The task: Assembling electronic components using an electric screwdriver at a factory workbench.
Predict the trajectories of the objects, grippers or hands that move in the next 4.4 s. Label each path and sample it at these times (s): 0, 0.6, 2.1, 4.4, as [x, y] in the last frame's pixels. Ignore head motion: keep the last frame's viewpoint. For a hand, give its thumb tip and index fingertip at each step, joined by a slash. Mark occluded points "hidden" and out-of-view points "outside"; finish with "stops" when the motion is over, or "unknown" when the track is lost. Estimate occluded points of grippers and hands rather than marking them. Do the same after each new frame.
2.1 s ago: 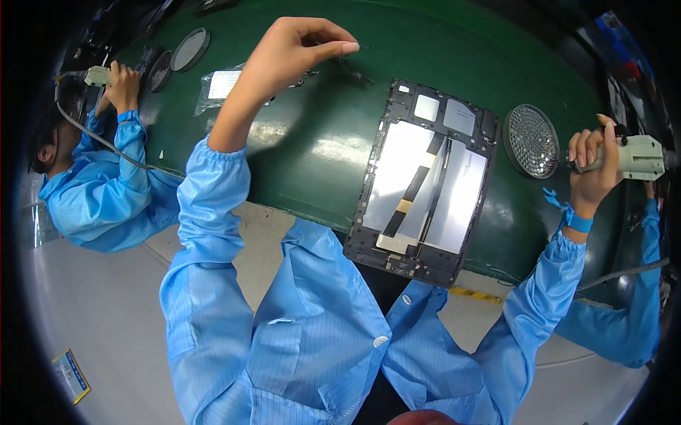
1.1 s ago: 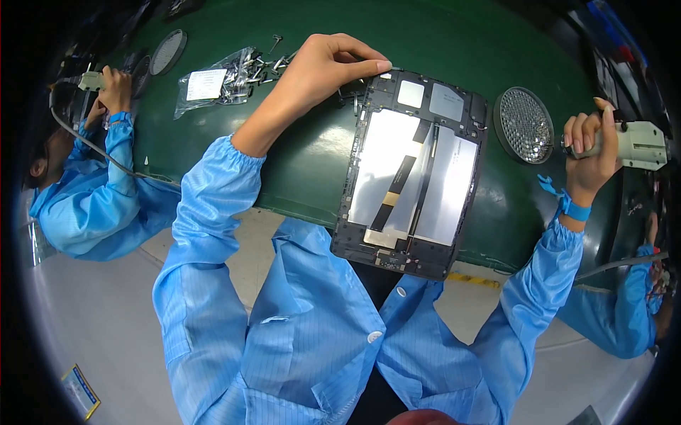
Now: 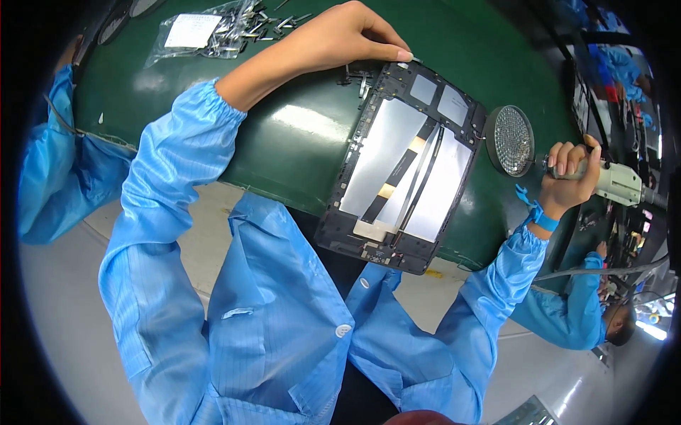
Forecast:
pale green electric screwdriver: [604, 180] [606, 181] [542, 59] [480, 63]
open black tablet chassis: [405, 166] [405, 167] [455, 211] [438, 203]
small metal bracket: [415, 60] [419, 63] [466, 102] hidden
left hand: [412, 54]/[406, 50] [413, 61]/[409, 52] [470, 92]/[458, 86] [435, 69]/[415, 68]

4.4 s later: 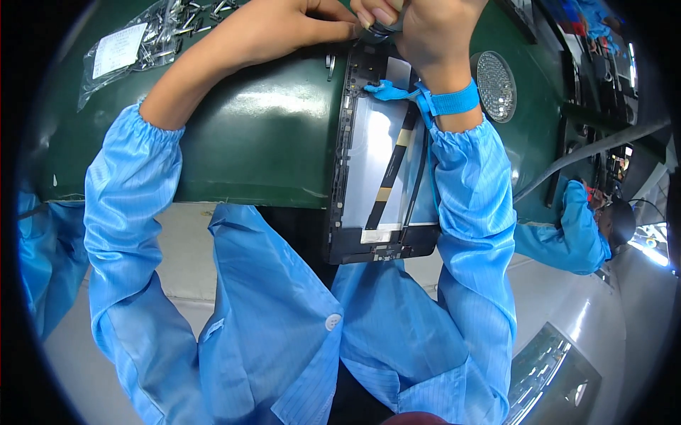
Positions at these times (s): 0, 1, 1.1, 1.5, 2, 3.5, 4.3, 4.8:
pale green electric screwdriver: [392, 15] [605, 102] [601, 104] [585, 126] [574, 119] [585, 123] [574, 109] [573, 109]
open black tablet chassis: [392, 157] [420, 19] outside outside outside hidden hidden hidden
open black tablet chassis: hidden hidden hidden [551, 1] outside [421, 104] stops
left hand: [357, 31]/[338, 35] [400, 99]/[404, 30] [401, 35]/outside outside outside [328, 19]/[291, 8] outside outside
right hand: outside [593, 71]/[576, 46] [585, 73]/[574, 57] [572, 95]/[569, 89] [560, 92]/[558, 86] [566, 95]/[561, 82] [558, 84]/[550, 71] [559, 83]/[549, 75]

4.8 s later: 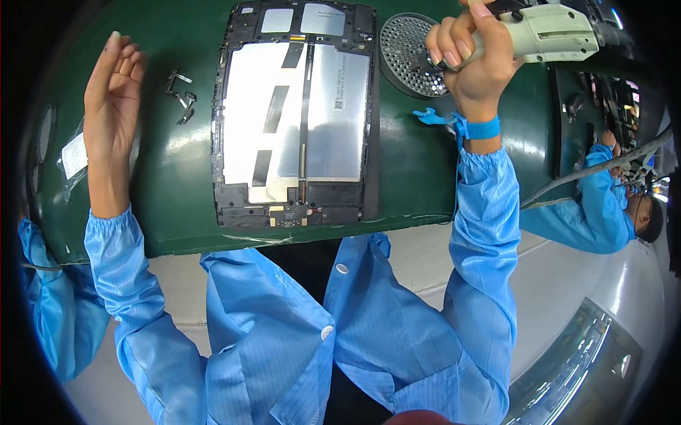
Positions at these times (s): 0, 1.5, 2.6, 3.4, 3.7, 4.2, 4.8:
pale green electric screwdriver: [524, 36] [539, 47] outside outside outside outside [246, 14]
open black tablet chassis: [295, 113] [295, 113] [326, 169] [312, 177] [306, 180] [311, 177] [325, 176]
small metal bracket: [120, 35] [257, 3] [268, 68] [257, 71] [252, 72] [254, 73] hidden
left hand: [113, 54]/[129, 35] [243, 5]/[247, 1] [256, 69]/[269, 64] unknown
right hand: [485, 6]/[467, 1] [501, 19]/outside outside outside outside/[201, 1] outside/[221, 15] unknown

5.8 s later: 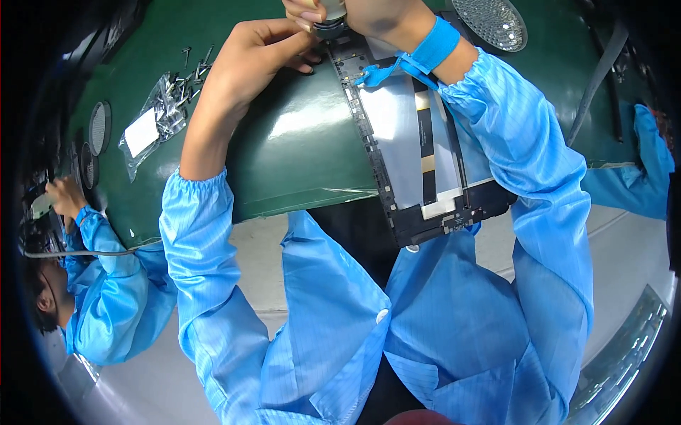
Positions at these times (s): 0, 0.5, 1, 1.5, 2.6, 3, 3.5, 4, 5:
pale green electric screwdriver: [332, 13] [326, 21] [322, 28] [324, 21] hidden hidden [582, 2] hidden hidden
open black tablet chassis: [420, 136] [420, 138] [421, 138] [426, 135] outside outside outside outside hidden
open black tablet chassis: hidden hidden hidden hidden hidden hidden outside [364, 3] [389, 69]
left hand: [313, 33]/[319, 42] [306, 37]/[315, 35] [301, 36]/[306, 38] [276, 43]/[274, 37] outside unknown

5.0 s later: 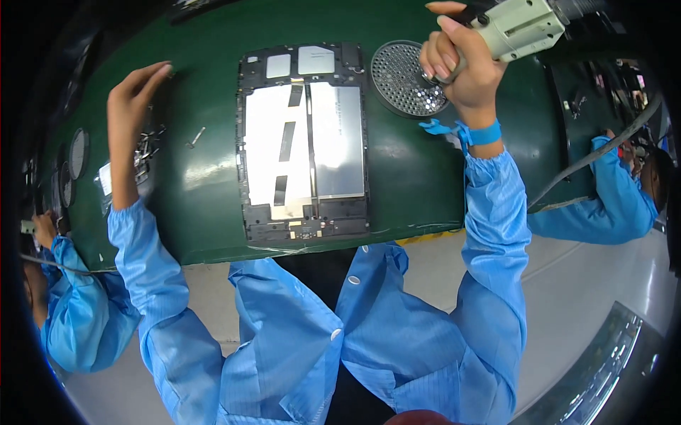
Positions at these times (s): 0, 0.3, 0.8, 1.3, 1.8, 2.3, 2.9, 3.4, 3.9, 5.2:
pale green electric screwdriver: [502, 34] [494, 39] [498, 46] [488, 35] [513, 44] [513, 43] [515, 45] outside [281, 1] outside
open black tablet chassis: [303, 140] [303, 140] [303, 140] [303, 140] [303, 140] [303, 140] [307, 150] [334, 189] [325, 197] [316, 200]
small metal bracket: hidden hidden [140, 76] [139, 68] [221, 45] [260, 48] [263, 56] [270, 99] [269, 101] [265, 107]
left hand: [166, 70]/[167, 65] [173, 77]/[177, 64] [151, 79]/[156, 67] [148, 77]/[154, 60] [206, 58]/[214, 48] [248, 53]/[251, 48] [250, 60]/[255, 55] [258, 106]/[269, 100] [262, 104]/[277, 105] [254, 107]/[270, 106]
right hand: [452, 23]/[428, 8] [452, 18]/[439, 17] [457, 24]/[441, 22] [458, 22]/[442, 24] [470, 26]/[445, 15] [469, 25]/[444, 5] [471, 28]/[447, 6] outside [248, 9]/[221, 29] outside/[244, 6]

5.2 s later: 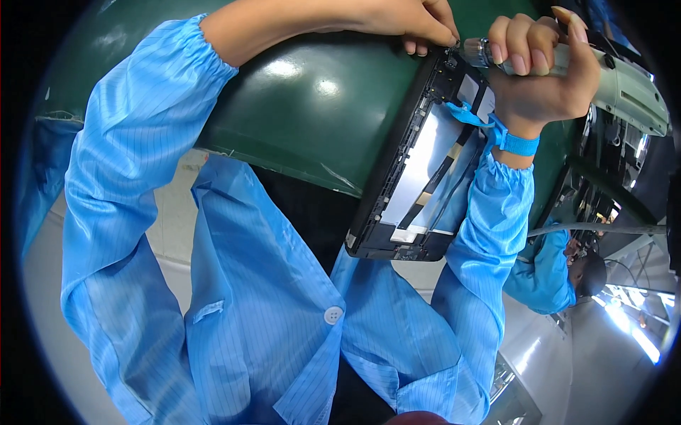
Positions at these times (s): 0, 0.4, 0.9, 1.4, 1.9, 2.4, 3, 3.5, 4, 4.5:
pale green electric screwdriver: [598, 76] [596, 76] [530, 42] [537, 58] [543, 60] [531, 60] [631, 148] [625, 157] [614, 146] [609, 166]
open black tablet chassis: [426, 159] [425, 159] [427, 160] [433, 163] [438, 163] [449, 169] [453, 175] stops
left hand: [457, 40]/[452, 47] [456, 40]/[451, 46] [458, 41]/[447, 46] [462, 42]/[449, 47] [462, 42]/[443, 49] [467, 39]/[445, 49] [476, 31]/[456, 32] [457, 41]/[448, 34] unknown
right hand: [586, 47]/[579, 27] [586, 46]/[544, 20] [569, 2]/outside outside/[539, 24] outside outside [636, 112]/[628, 68] [610, 120]/[582, 125] [608, 112]/[607, 78] [604, 140]/[604, 113]

